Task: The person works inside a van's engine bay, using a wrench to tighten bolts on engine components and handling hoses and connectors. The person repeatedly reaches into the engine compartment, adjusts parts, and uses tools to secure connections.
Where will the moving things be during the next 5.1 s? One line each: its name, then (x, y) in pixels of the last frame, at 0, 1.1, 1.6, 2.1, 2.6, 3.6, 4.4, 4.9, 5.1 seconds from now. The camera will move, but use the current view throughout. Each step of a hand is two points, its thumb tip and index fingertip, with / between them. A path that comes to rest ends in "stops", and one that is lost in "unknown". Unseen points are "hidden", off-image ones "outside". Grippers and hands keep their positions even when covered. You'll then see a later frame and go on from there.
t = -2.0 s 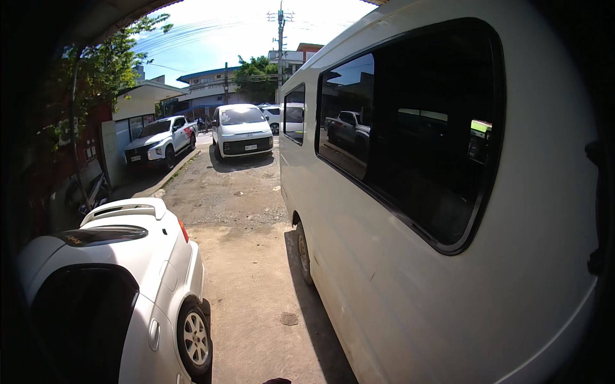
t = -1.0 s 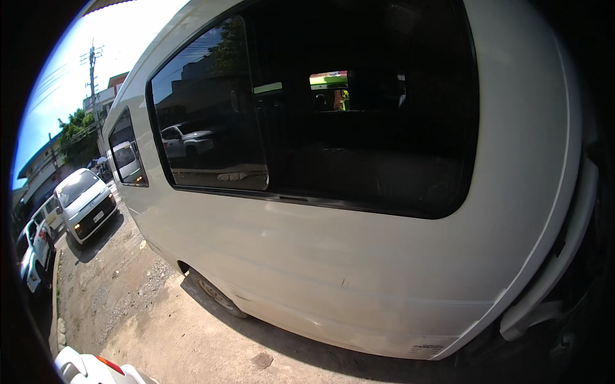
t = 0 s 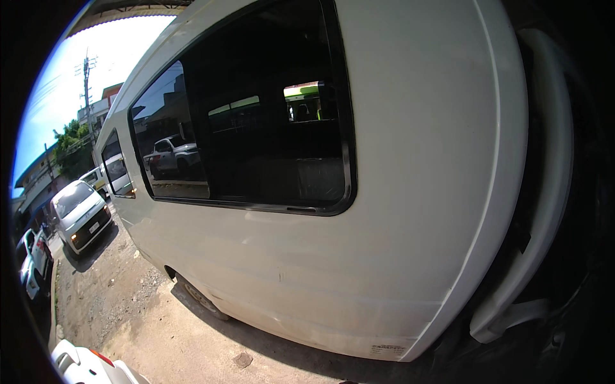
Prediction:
roll of black electrical tape: hidden outside hidden hidden (488, 383) (485, 298) (498, 284) (506, 282) (511, 281)
left hand: outside outside outside outside (499, 380)/(492, 379) (499, 297)/(492, 294) (511, 280)/(503, 278) (519, 276)/(511, 276) (523, 275)/(514, 274)

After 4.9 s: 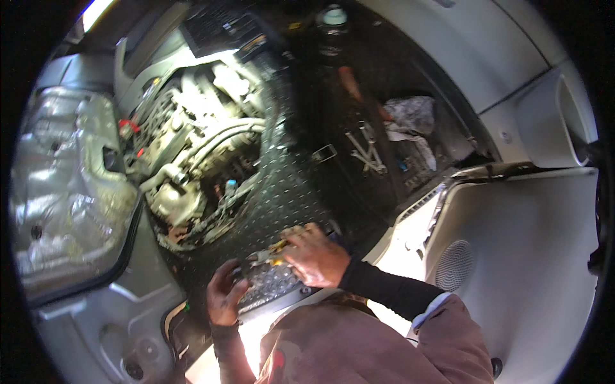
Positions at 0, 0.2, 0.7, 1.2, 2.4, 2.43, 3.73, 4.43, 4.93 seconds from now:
yellow-handled cutting pliers: (271, 255) (283, 254) (274, 263) (289, 268) (288, 256) stops
wiring lead with blue connector: (231, 187) (231, 187) (231, 187) (231, 187) (234, 191) (235, 193) (254, 210) (249, 214) (213, 214)
left hand: (246, 283)/(238, 261) (256, 280)/(245, 257) (263, 282)/(250, 259) (254, 276)/(252, 267) (240, 199)/(229, 193) (243, 199)/(232, 193) (249, 224)/(250, 224) (242, 223)/(240, 221) (231, 223)/(229, 231)
right hand: (296, 268)/(290, 254) (304, 267)/(295, 252) (298, 270)/(291, 254) (291, 277)/(289, 263) (351, 158)/(355, 156) (354, 157)/(358, 155) (395, 154)/(396, 150) (397, 151)/(396, 149) (392, 154)/(395, 151)

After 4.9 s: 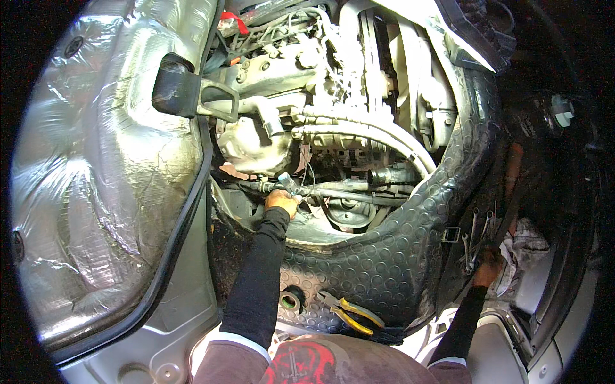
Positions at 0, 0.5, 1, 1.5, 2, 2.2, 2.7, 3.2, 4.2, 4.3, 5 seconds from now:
wiring lead with blue connector: (286, 180) (309, 178) (316, 177) (297, 189) (306, 187) (299, 194) (308, 203) hidden (323, 202) (326, 202) hidden
left hand: (300, 200)/(293, 205) (293, 181)/(297, 182) (291, 192)/(301, 180) (296, 200)/(297, 192) (303, 187)/(301, 187) (291, 202)/(288, 202) (299, 198)/(306, 201) (300, 202)/(308, 202) (304, 210)/(304, 202) (306, 205)/(304, 198) (272, 212)/(271, 203)
right hand: (485, 251)/(488, 249) (486, 254)/(490, 252) (488, 256)/(490, 251) (492, 252)/(497, 246) (310, 191)/(320, 189) (314, 196)/(317, 193) (320, 212)/(319, 206) (337, 181)/(336, 180) (370, 329)/(367, 321) (363, 328)/(358, 317) (311, 302)/(297, 291)

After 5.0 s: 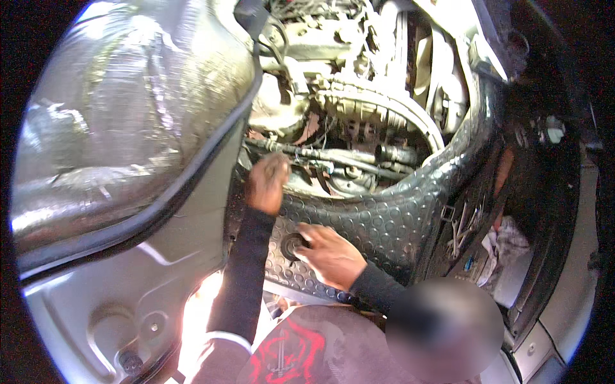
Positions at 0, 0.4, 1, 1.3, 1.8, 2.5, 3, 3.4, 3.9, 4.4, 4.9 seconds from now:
roll of black electrical tape: (294, 247) (335, 234) hidden hidden hidden hidden hidden hidden hidden hidden hidden
wiring lead with blue connector: hidden hidden hidden hidden (321, 173) (325, 181) (326, 183) stops
left hand: (278, 165)/(276, 158) (307, 241)/(316, 235) (313, 247)/(320, 226) (310, 212)/(315, 197) (286, 152)/(289, 154) (289, 148)/(292, 153) (293, 159)/(296, 163) (291, 152)/(294, 157) (292, 153)/(296, 158) (289, 152)/(293, 157) (292, 161)/(296, 165)
right hand: (309, 262)/(296, 249) (342, 249)/(336, 228) (334, 257)/(343, 225) (339, 221)/(340, 206) (327, 125)/(320, 118) (298, 140)/(301, 142) (303, 141)/(303, 141) (303, 141)/(303, 142) (303, 140)/(302, 140) (297, 145)/(299, 147) (302, 146)/(302, 146)

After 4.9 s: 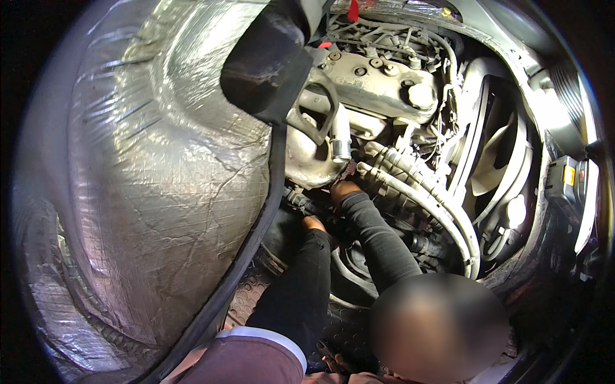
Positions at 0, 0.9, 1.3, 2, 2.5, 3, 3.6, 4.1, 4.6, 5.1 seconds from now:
left hand: (319, 210)/(323, 213) (320, 201)/(324, 205) (318, 200)/(323, 204) (313, 198)/(319, 202) (309, 200)/(315, 204) (311, 201)/(317, 207) (325, 207)/(321, 215) (328, 208)/(322, 215) (333, 233)/(323, 239) (330, 241)/(319, 241)
right hand: (333, 198)/(334, 196) (331, 191)/(331, 188) (336, 212)/(332, 206) (338, 243)/(337, 237) (338, 245)/(333, 238) (334, 216)/(329, 209) (335, 249)/(345, 254) (342, 242)/(348, 243) stops

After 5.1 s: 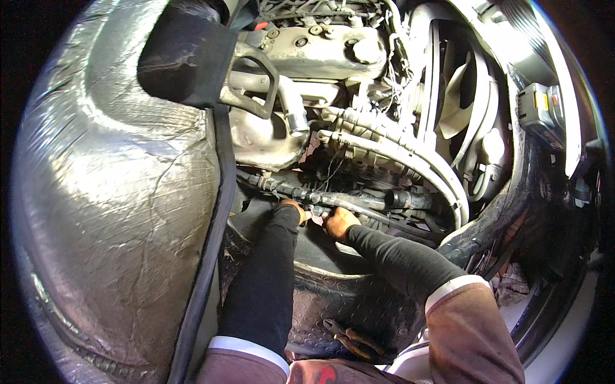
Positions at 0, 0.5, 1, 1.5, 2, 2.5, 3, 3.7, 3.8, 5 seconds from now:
left hand: (314, 216)/(304, 218) (330, 177)/(328, 178) (326, 167)/(326, 161) (308, 186)/(313, 187) (310, 189)/(305, 196) (309, 191)/(308, 196) (306, 193)/(306, 195) (301, 189)/(297, 202) (302, 189)/(296, 199) (304, 214)/(296, 221)
right hand: (324, 218)/(330, 217) (328, 204)/(333, 202) (326, 186)/(329, 178) (335, 187)/(338, 186) (325, 194)/(323, 192) (314, 192)/(315, 188) (309, 183)/(310, 182) (315, 181)/(308, 171) (318, 179)/(310, 170) (309, 194)/(311, 196)

